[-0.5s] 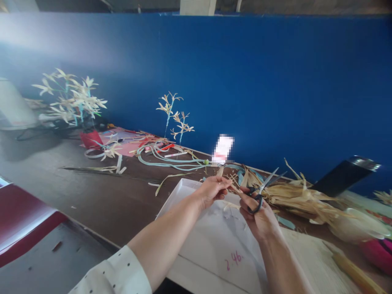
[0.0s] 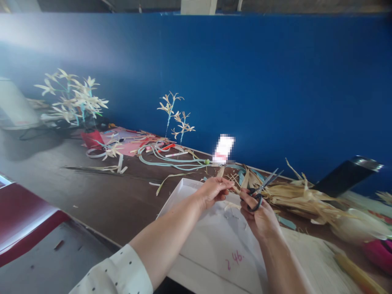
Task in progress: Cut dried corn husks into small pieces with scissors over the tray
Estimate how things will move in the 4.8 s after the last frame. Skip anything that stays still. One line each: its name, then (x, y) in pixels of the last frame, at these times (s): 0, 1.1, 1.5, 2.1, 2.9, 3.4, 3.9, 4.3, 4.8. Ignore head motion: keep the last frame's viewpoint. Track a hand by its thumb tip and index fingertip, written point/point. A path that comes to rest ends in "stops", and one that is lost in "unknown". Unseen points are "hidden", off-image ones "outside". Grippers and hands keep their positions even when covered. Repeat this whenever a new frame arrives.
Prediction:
black-handled scissors: (260, 191) (278, 195) (278, 195) (276, 195) (266, 192) (264, 192) (264, 192) (263, 191) (250, 191)
small dried corn husk strip: (236, 189) (226, 201) hidden hidden (242, 195) (244, 196) (241, 195) (239, 192) (231, 188)
left hand: (237, 183)/(232, 186) (230, 196)/(227, 197) (225, 198)/(225, 201) (234, 209)/(232, 211) (242, 198)/(239, 202) (245, 196)/(240, 197) (240, 195)/(237, 194) (238, 187)/(235, 189) (231, 177)/(228, 181)
right hand: (242, 194)/(243, 191) (258, 190)/(261, 192) (258, 190)/(261, 192) (257, 190)/(259, 191) (248, 192)/(250, 191) (247, 192)/(249, 190) (246, 192)/(248, 191) (244, 193)/(246, 189) (237, 196)/(235, 195)

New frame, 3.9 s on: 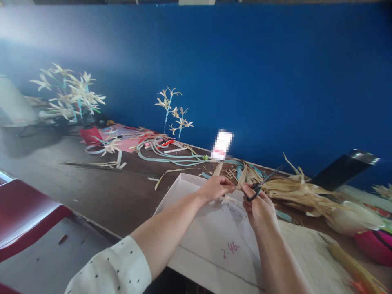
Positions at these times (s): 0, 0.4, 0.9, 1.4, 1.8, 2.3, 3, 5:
black-handled scissors: (260, 185) (259, 184) (246, 185) (228, 192) (230, 192) (230, 191) (232, 189) (250, 185)
small dried corn husk strip: (238, 189) (236, 185) (228, 182) (222, 168) (222, 168) (222, 168) (223, 167) (234, 183)
left hand: (236, 188)/(234, 188) (235, 181)/(232, 183) (228, 171)/(225, 176) (221, 164)/(220, 167) (220, 164)/(219, 167) (220, 165)/(219, 167) (221, 164)/(220, 167) (234, 178)/(232, 179)
right hand: (243, 185)/(245, 185) (241, 186)/(243, 183) (234, 189)/(233, 189) (225, 194)/(220, 201) (225, 193)/(220, 202) (225, 192)/(221, 203) (226, 190)/(224, 202) (234, 188)/(235, 185)

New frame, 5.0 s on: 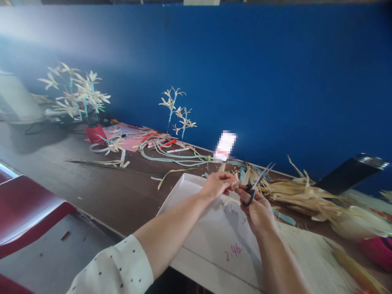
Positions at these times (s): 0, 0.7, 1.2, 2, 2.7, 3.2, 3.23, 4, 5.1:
black-handled scissors: (254, 187) (238, 191) (237, 192) (259, 187) (265, 189) (269, 190) (269, 190) (267, 189) (264, 187)
small dried corn husk strip: (238, 185) (233, 171) (231, 172) (238, 183) (243, 191) (244, 193) (244, 193) (243, 192) (242, 189)
left hand: (238, 179)/(236, 181) (232, 171)/(230, 175) (231, 172)/(230, 174) (238, 181)/(237, 179) (242, 194)/(241, 193) (244, 195)/(242, 194) (244, 195)/(242, 194) (241, 193)/(240, 191) (241, 189)/(239, 188)
right hand: (238, 190)/(239, 186) (232, 191)/(227, 200) (229, 192)/(227, 201) (243, 188)/(243, 184) (247, 187)/(249, 186) (252, 186)/(255, 191) (252, 186)/(255, 191) (249, 187)/(250, 185) (247, 187)/(248, 185)

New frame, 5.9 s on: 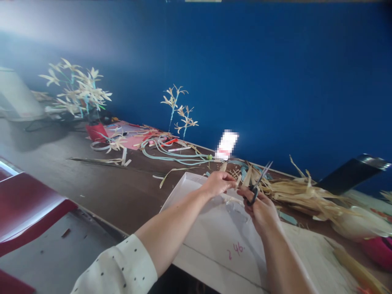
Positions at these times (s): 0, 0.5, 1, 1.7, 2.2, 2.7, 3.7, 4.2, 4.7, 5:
black-handled scissors: (257, 186) (239, 190) (234, 192) (233, 193) (236, 191) stops
small dried corn husk strip: (237, 185) (229, 167) (227, 166) (227, 166) (230, 166) (229, 163) stops
left hand: (240, 184)/(236, 183) (230, 169)/(228, 170) (227, 166)/(227, 168) (226, 165)/(226, 169) (227, 165)/(227, 169) (229, 162)/(226, 164) (229, 166)/(228, 166) (230, 168)/(230, 168) stops
right hand: (242, 189)/(241, 190) (234, 192)/(227, 198) (230, 194)/(224, 200) stops

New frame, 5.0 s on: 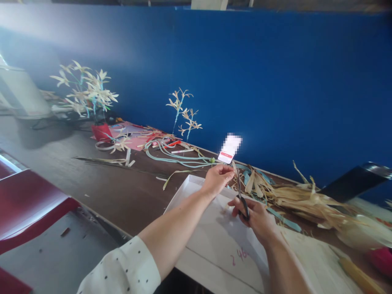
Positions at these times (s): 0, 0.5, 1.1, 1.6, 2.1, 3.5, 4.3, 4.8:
small dried corn husk strip: (234, 167) (234, 167) (234, 167) (235, 168) (236, 171) (237, 173) stops
left hand: (235, 173)/(235, 172) (236, 173)/(235, 172) (235, 172)/(234, 172) (235, 174)/(234, 173) (236, 176)/(234, 175) (238, 178)/(236, 177) stops

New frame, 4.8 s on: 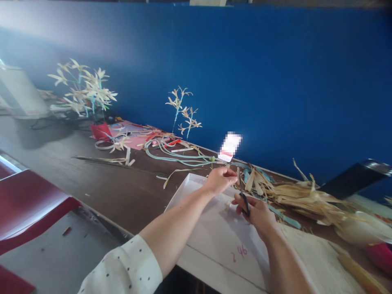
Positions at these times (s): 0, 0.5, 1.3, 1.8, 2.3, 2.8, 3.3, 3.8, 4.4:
black-handled scissors: (241, 193) (241, 192) (261, 187) (268, 189) (271, 190) (277, 191) (280, 191) (282, 191) (300, 197)
small dried corn husk strip: (238, 173) (238, 173) (241, 178) (247, 191) (250, 193) (251, 192) (254, 193) (251, 190) (245, 203)
left hand: (238, 179)/(237, 177) (238, 178)/(237, 177) (241, 181)/(239, 180) (247, 195)/(245, 194) (249, 199)/(248, 197) (251, 191)/(246, 190) (252, 189)/(247, 192) (248, 186)/(243, 188) (243, 202)/(243, 202)
right hand: (235, 194)/(233, 204) (235, 195)/(234, 204) (245, 193)/(246, 187) (251, 190)/(251, 185) (254, 190)/(255, 188) (259, 188)/(260, 189) (261, 188)/(263, 190) (262, 188)/(264, 188) (277, 188)/(280, 193)

